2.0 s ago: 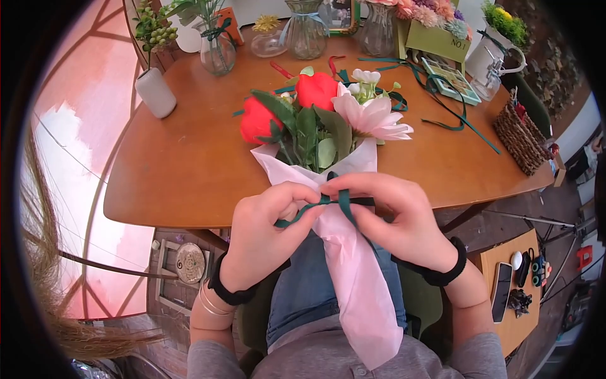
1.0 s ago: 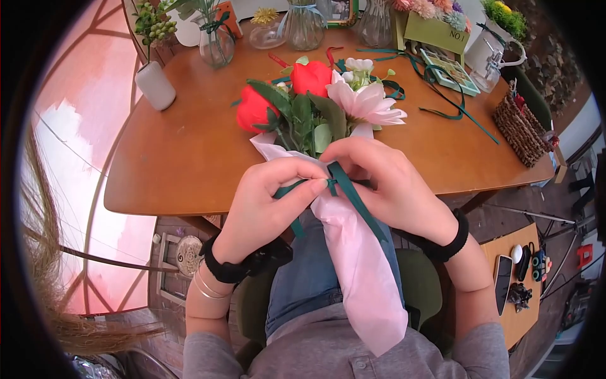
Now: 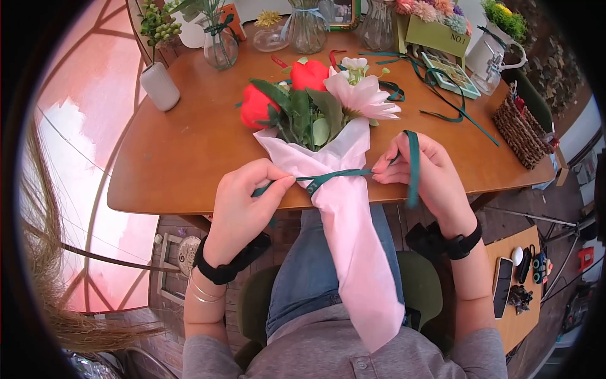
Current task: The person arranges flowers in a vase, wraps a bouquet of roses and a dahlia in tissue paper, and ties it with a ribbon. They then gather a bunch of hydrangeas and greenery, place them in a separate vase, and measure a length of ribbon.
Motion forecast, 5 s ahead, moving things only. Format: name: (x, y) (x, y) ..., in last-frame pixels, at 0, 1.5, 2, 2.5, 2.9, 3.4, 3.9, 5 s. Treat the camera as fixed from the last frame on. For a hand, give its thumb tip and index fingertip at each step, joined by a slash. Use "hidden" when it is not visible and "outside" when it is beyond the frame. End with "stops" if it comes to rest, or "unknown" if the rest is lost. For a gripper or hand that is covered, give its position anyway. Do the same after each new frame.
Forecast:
flower bouquet wrapped in pink tissue paper: (329, 159) (314, 149) (319, 164) (319, 165) (318, 170) (313, 153) (320, 129) (305, 119)
dark green printed ribbon: (327, 176) (314, 166) (327, 180) (326, 181) (328, 186) (318, 169) (325, 151) (304, 140)
left hand: (288, 179)/(282, 184) (264, 169)/(263, 170) (276, 166)/(277, 163) (295, 195)/(300, 182) (287, 197)/(292, 188) (274, 172)/(278, 166) (308, 154)/(290, 147) (273, 148)/(276, 144)
right hand: (406, 135)/(392, 155) (407, 113)/(397, 145) (392, 128)/(375, 166) (367, 178)/(362, 170) (368, 179)/(370, 173) (372, 164)/(376, 160) (359, 138)/(360, 138) (310, 136)/(302, 137)

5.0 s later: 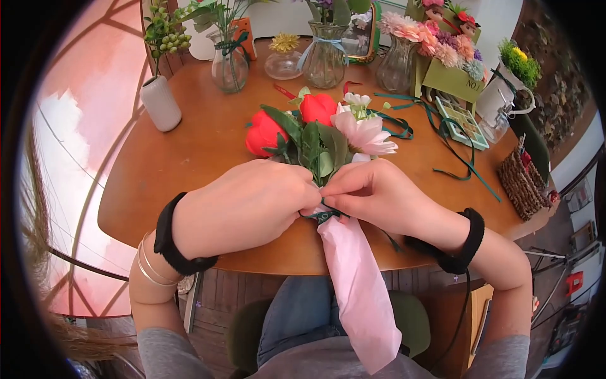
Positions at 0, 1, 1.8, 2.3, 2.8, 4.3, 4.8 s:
flower bouquet wrapped in pink tissue paper: (329, 185) (332, 193) (341, 193) (337, 191) (336, 192) (336, 194) (335, 200)
dark green printed ribbon: (325, 208) (329, 209) (343, 212) (336, 209) (335, 189) (347, 212) (344, 217)
left hand: (291, 214)/(295, 210) (315, 205)/(316, 191) (328, 219)/(328, 211) (318, 215)/(319, 204) (332, 214)/(325, 186) (320, 231)/(328, 227) (311, 250)/(322, 240)
right hand: (332, 204)/(322, 204) (331, 198)/(342, 213) (337, 199)/(340, 203) (337, 200)/(341, 204) (338, 204)/(339, 205) (343, 206)/(343, 207) (356, 197)/(351, 192)

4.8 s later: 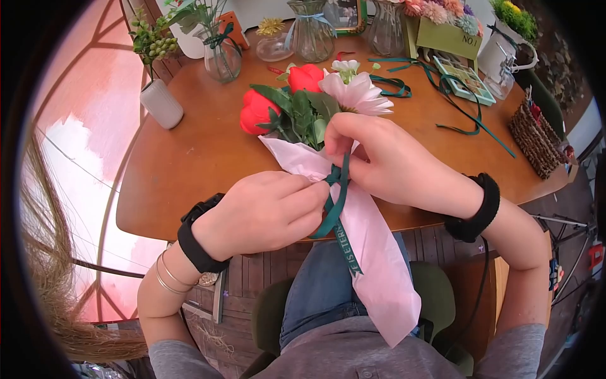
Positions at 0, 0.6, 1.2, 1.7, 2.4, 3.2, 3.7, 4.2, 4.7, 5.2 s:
flower bouquet wrapped in pink tissue paper: (324, 159) (328, 160) (330, 160) (328, 159) (329, 171) (320, 153) stops
dark green printed ribbon: (336, 176) (335, 180) (339, 173) (334, 177) (343, 165) (326, 172) (325, 175) (324, 176) (321, 180) (322, 174)
left hand: (306, 214)/(315, 201) (306, 214)/(310, 205) (299, 212)/(301, 202) (288, 252)/(304, 244) (342, 142)/(347, 147) (316, 173)/(318, 156) (316, 174)/(312, 167) (319, 182)/(317, 176) (319, 165)/(317, 173) (304, 196)/(309, 170)
right hand: (346, 155)/(340, 150) (365, 145)/(363, 137) (359, 159)/(354, 149) (357, 162)/(360, 161) (335, 161)/(328, 155) (335, 165)/(328, 165) (335, 168)/(330, 163) (337, 175)/(332, 165) (336, 171)/(330, 164) (336, 178)/(334, 168)

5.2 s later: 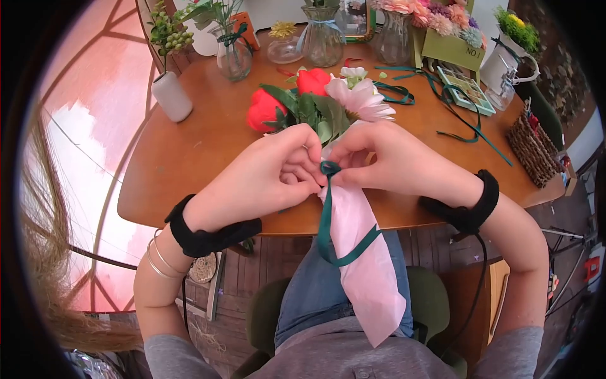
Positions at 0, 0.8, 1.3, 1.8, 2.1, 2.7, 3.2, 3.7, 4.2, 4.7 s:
left hand: (313, 188)/(319, 164) (319, 144)/(318, 154) (334, 141)/(329, 159) (327, 166)/(325, 161) (327, 164)/(326, 165) (316, 176)/(321, 167) (321, 169)/(323, 164) (319, 171)/(317, 168) (318, 169)/(318, 171) (317, 172)/(316, 176)
right hand: (343, 174)/(340, 165) (345, 163)/(341, 163) (345, 166)/(341, 165) (340, 166)/(343, 167) (341, 153)/(342, 151) (344, 169)/(333, 166) (339, 161)/(340, 164) (333, 172)/(343, 174) (340, 178)/(346, 174) (340, 177)/(346, 168)

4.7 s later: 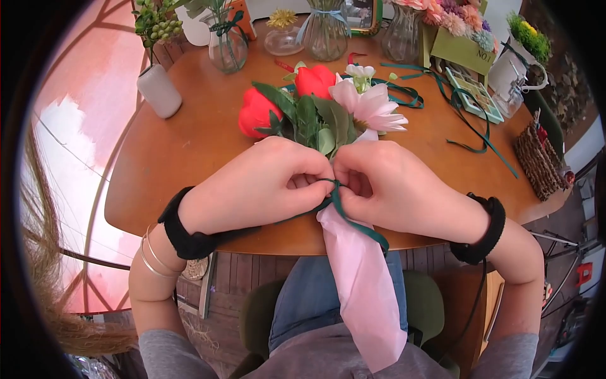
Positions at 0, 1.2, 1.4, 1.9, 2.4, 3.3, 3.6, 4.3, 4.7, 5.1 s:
dark green printed ribbon: (335, 189) (327, 196) (331, 193) (323, 188) (324, 188) (328, 182) (323, 192) (325, 192) (323, 189) (333, 196)
left hand: (321, 190)/(319, 193) (313, 188)/(321, 180) (314, 190)/(317, 184) (311, 184)/(312, 182) (308, 185)/(311, 185) (311, 186)/(308, 183) (319, 188)/(312, 187) (319, 181)/(312, 180) (317, 192)/(309, 185) (317, 198)/(306, 192)
right hand: (346, 194)/(353, 184) (356, 193)/(350, 187) (358, 197)/(349, 190) (337, 194)/(346, 187) (339, 187)/(339, 178) (350, 180)/(351, 180) (340, 186)/(350, 183) (337, 183)/(343, 181) (339, 189)/(344, 184) (343, 190)/(340, 192)

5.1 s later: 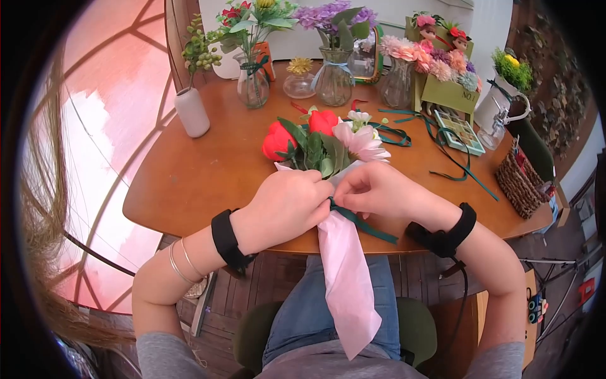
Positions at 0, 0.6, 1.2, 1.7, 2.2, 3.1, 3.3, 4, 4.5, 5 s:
flower bouquet wrapped in pink tissue paper: (332, 182) (330, 186) (323, 184) (325, 187) (325, 186) (326, 189) (323, 188) (326, 186) (325, 187) (322, 190)
left hand: (322, 206)/(314, 202) (322, 204)/(311, 202) (321, 205)/(311, 203) (322, 205)/(306, 207) (320, 204)/(307, 203) (321, 203)/(310, 205) (321, 204)/(309, 203) (320, 200)/(313, 200) (315, 203)/(300, 206) (311, 205)/(298, 215)

